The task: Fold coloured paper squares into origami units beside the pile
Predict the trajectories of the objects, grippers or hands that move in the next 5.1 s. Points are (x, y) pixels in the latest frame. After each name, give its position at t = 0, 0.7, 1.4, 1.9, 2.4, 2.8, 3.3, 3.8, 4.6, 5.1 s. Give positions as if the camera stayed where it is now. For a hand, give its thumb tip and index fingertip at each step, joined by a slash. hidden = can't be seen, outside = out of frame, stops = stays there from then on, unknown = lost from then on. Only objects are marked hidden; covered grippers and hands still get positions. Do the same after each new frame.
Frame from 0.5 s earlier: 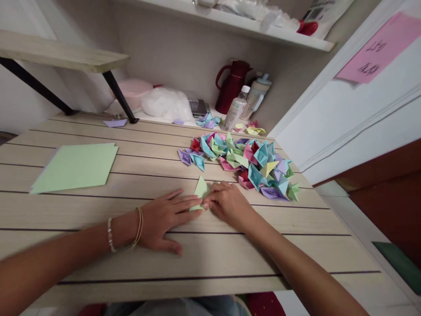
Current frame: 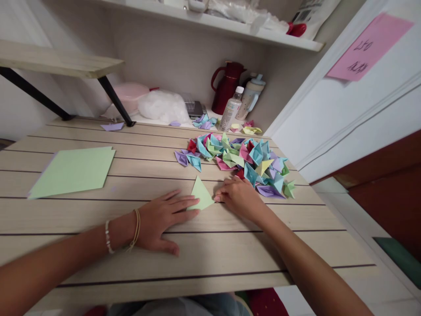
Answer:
folded light green origami paper: (201, 196) (200, 194) (193, 196) (184, 205) (187, 204) (187, 206) (186, 203) stops
left hand: (179, 257)/(202, 215) (180, 262)/(200, 219) (174, 211)/(182, 183) (181, 215)/(186, 186) (183, 217)/(187, 186) (183, 216)/(185, 182) (184, 213)/(184, 184) (187, 214)/(183, 182) (181, 204)/(181, 181) (182, 204)/(184, 187)
right hand: (218, 195)/(219, 201) (208, 206)/(217, 197) (205, 195)/(207, 190) (189, 201)/(190, 189) (187, 203)/(188, 188) (187, 203)/(186, 186) (189, 202)/(184, 185) (187, 203)/(182, 186) (191, 200)/(179, 187) (185, 214)/(181, 187)

